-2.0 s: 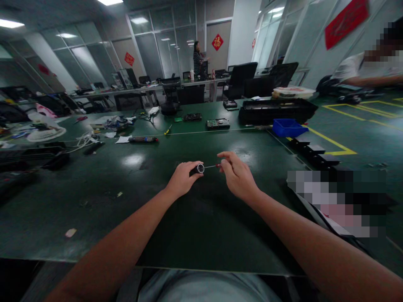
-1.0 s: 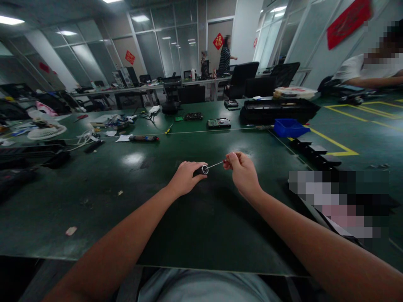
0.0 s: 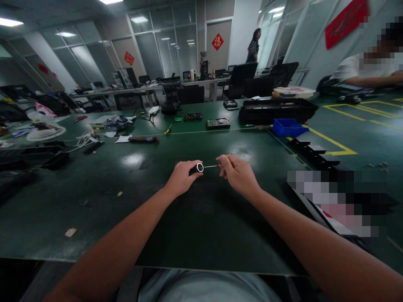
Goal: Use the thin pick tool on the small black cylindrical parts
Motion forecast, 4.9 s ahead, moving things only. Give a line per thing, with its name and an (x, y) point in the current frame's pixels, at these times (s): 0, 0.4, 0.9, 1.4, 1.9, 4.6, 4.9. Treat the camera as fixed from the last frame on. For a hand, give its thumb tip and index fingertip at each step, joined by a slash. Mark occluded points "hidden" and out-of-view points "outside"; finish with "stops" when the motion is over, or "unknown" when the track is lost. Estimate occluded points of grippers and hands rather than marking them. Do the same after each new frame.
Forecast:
thin pick tool with red handle: (218, 166) (217, 166) (223, 162) (227, 158) (229, 154) (224, 160) (224, 159)
black cylindrical part: (197, 169) (198, 170) (203, 172) (198, 168) (208, 175) hidden hidden
left hand: (202, 173)/(203, 163) (202, 174)/(204, 164) (205, 176)/(210, 165) (204, 173)/(203, 165) (216, 178)/(214, 176) unknown
right hand: (221, 158)/(215, 161) (222, 160)/(217, 157) (230, 150)/(227, 156) (237, 148)/(233, 154) (241, 149)/(236, 151) (232, 151)/(228, 155) (232, 151)/(228, 155)

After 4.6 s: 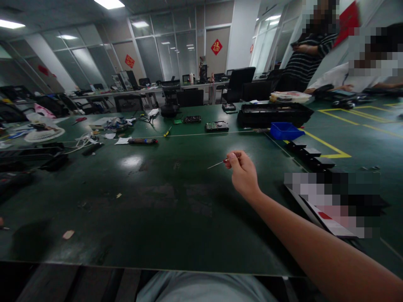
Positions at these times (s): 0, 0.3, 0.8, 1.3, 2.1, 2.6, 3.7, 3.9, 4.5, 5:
thin pick tool with red handle: (222, 162) (222, 162) (223, 162) (223, 162) (218, 172) (214, 166) (213, 169) (212, 168) (213, 170) (214, 170)
black cylindrical part: hidden hidden (46, 182) (132, 159) (196, 179) (195, 174) (195, 172) (193, 171) (194, 172) (196, 174)
right hand: (230, 153)/(227, 157) (230, 154)/(227, 157) (230, 153)/(227, 157) (231, 153)/(227, 157) (219, 159)/(221, 168) (220, 161)/(217, 160) (216, 160)/(224, 175) (214, 163)/(220, 173) (218, 162)/(212, 165) (218, 163)/(213, 160)

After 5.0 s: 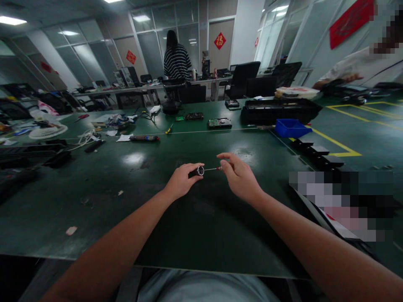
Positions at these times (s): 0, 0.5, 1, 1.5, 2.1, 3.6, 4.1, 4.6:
thin pick tool with red handle: (217, 169) (217, 165) (222, 166) (226, 158) (229, 155) (226, 159) stops
black cylindrical part: (198, 172) (198, 171) (198, 172) (195, 165) (216, 175) hidden hidden hidden
left hand: (201, 177)/(204, 165) (202, 177)/(205, 165) (200, 176)/(205, 166) (199, 169)/(200, 158) (221, 180)/(220, 175) unknown
right hand: (222, 161)/(216, 158) (221, 161)/(220, 159) (230, 153)/(228, 159) (239, 149)/(235, 153) (243, 149)/(237, 151) (237, 150)/(232, 154) stops

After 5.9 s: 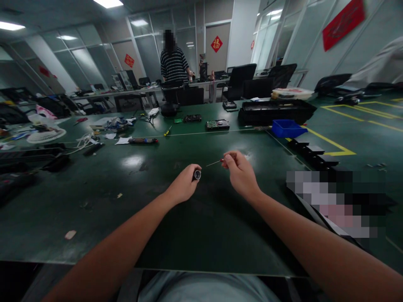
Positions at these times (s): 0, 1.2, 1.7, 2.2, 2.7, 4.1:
thin pick tool with red handle: (220, 161) (214, 168) (210, 170) (211, 170) (214, 166) (220, 165)
right hand: (226, 155)/(223, 158) (218, 160)/(225, 173) (213, 168)/(220, 174) (216, 165)/(211, 168) (220, 161)/(218, 160) (229, 156)/(224, 160)

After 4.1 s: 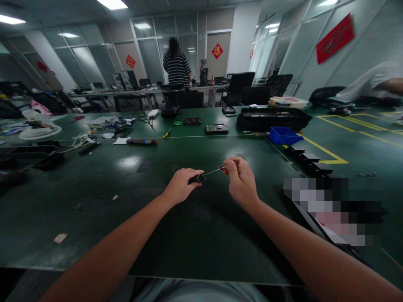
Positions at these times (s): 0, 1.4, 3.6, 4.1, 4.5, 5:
thin pick tool with red handle: (220, 169) (227, 165) (221, 168) stops
black cylindrical part: (198, 178) (209, 181) hidden hidden hidden hidden
left hand: (200, 183)/(204, 172) (213, 187)/(211, 185) unknown
right hand: (229, 161)/(224, 165) (241, 159)/(232, 160) (232, 160)/(226, 162) stops

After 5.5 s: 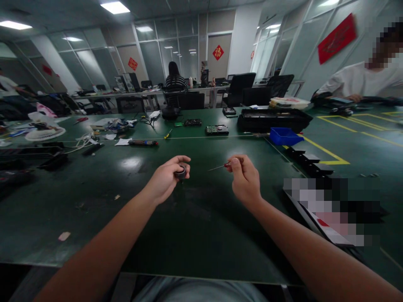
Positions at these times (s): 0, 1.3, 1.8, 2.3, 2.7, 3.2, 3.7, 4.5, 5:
thin pick tool with red handle: (224, 166) (217, 170) (216, 171) (215, 173) (216, 173) (215, 171) (215, 171) (220, 170) (219, 170)
black cylindrical part: (181, 172) (199, 177) (199, 178) (198, 176) (198, 177) (197, 175) (198, 176) stops
left hand: (183, 171)/(189, 162) (201, 182)/(205, 171) stops
right hand: (234, 159)/(228, 162) (224, 162)/(221, 164) (219, 166)/(218, 169) (221, 165)/(215, 166) (223, 163)/(217, 165) (222, 164)/(219, 162) (223, 161)/(218, 168) (230, 158)/(225, 164) (227, 159)/(222, 164)

